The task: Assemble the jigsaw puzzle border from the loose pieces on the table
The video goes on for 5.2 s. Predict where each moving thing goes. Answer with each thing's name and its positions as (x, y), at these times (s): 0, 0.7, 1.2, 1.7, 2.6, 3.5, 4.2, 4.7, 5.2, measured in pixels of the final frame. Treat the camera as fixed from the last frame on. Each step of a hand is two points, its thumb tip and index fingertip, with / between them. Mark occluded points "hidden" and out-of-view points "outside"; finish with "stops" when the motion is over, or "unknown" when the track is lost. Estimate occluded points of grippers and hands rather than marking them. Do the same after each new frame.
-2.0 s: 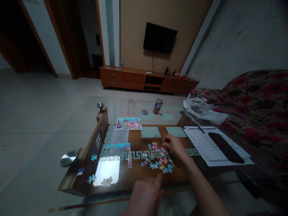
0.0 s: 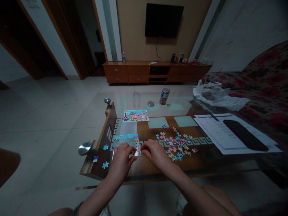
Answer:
left hand: (133, 157)/(136, 153) (133, 165)/(138, 155) (135, 167)/(139, 156) (133, 161)/(136, 160) (133, 166)/(137, 168) (138, 181)/(144, 177) (150, 187)/(144, 169) (150, 184)/(144, 166) (145, 184)/(143, 170)
right hand: (145, 151)/(142, 151) (142, 151)/(142, 152) (141, 151)/(142, 152) (141, 152)/(142, 152) (144, 152)/(142, 154) (152, 151)/(149, 148) (147, 153)/(144, 156) stops

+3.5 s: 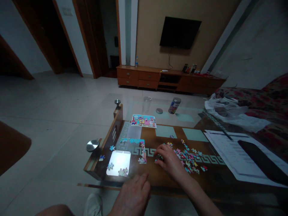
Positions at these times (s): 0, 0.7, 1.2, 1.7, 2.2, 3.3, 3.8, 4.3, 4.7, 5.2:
left hand: (141, 190)/(148, 188) (152, 199)/(148, 178) (153, 196)/(148, 175) (149, 196)/(147, 179) (149, 193)/(147, 178) (145, 189)/(147, 175) (144, 188)/(147, 175) (145, 189)/(147, 176) (146, 189)/(147, 176) (145, 194)/(147, 180)
right hand: (158, 160)/(155, 157) (152, 162)/(149, 165) (150, 164)/(147, 166) (151, 163)/(149, 164) (151, 162)/(149, 164) (151, 162)/(148, 164) (152, 162)/(148, 164) (150, 162)/(144, 164) (149, 162)/(142, 164) (148, 163)/(142, 165)

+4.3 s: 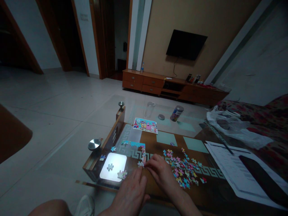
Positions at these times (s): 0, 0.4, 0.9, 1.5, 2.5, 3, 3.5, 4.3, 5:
joined pale puzzle edge pieces: (122, 175) (122, 175) (122, 175) (122, 175) (133, 163) (135, 163) stops
left hand: (143, 194)/(146, 181) (144, 194)/(146, 181) (143, 199)/(145, 186) (112, 172)/(120, 166) (130, 162)/(132, 163) (132, 163)/(134, 163) (134, 176)/(140, 165) (125, 164)/(126, 165) (127, 175)/(132, 169)
right hand: (149, 167)/(144, 168) (148, 167)/(142, 169) (148, 168)/(142, 169) (150, 164)/(146, 166) (147, 167)/(143, 168) (147, 167)/(142, 168) (148, 168)/(141, 168) (155, 160)/(151, 160) (151, 160)/(146, 162)

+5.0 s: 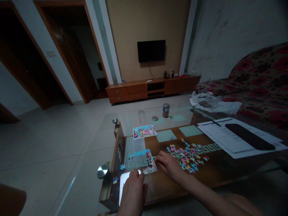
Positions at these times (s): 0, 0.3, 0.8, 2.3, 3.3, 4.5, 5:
left hand: (143, 185)/(145, 178) (142, 184)/(144, 172) (144, 185)/(146, 173) (143, 183)/(145, 174) (138, 179)/(140, 172) (132, 179)/(132, 175) (131, 181)/(133, 178)

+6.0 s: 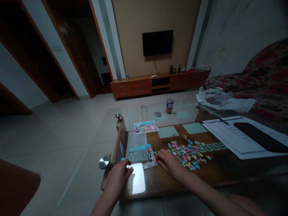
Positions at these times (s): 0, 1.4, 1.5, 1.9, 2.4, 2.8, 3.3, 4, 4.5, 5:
left hand: (130, 171)/(131, 168) (139, 179)/(143, 169) (139, 180)/(143, 169) (139, 179)/(143, 169) (141, 177)/(145, 172) (172, 191)/(180, 187) (183, 190)/(194, 179) (190, 200)/(194, 182) (198, 196)/(195, 182) (186, 182)/(190, 178)
right hand: (160, 160)/(158, 163) (160, 160)/(158, 162) (160, 160)/(158, 162) (159, 160)/(158, 162) (174, 147)/(170, 147) (203, 153)/(201, 155) (212, 148)/(207, 145) (181, 143)/(177, 143) (175, 143)/(175, 143) (173, 141)/(173, 141)

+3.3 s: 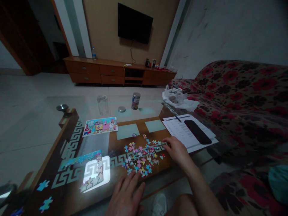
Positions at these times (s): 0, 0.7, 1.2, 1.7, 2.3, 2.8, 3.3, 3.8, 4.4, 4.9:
multicolored puzzle piece: hidden hidden (131, 147) (128, 145) (86, 179) (73, 184) (76, 185) (76, 187) hidden hidden
left hand: (130, 201)/(144, 184) (136, 209)/(143, 186) (143, 208)/(143, 190) (131, 200)/(138, 191) (83, 184)/(87, 178) (69, 188)/(74, 185) (72, 187)/(79, 183) (74, 191)/(78, 188) (52, 187)/(60, 179) (42, 193)/(51, 185)
right hand: (166, 146)/(162, 143) (138, 145)/(135, 144) (132, 144)/(133, 144) (129, 143)/(129, 144) (85, 181)/(89, 176) (98, 174)/(93, 177) (97, 176)/(92, 179) (96, 176)/(91, 180) (97, 176)/(92, 181) (94, 183)/(85, 186)

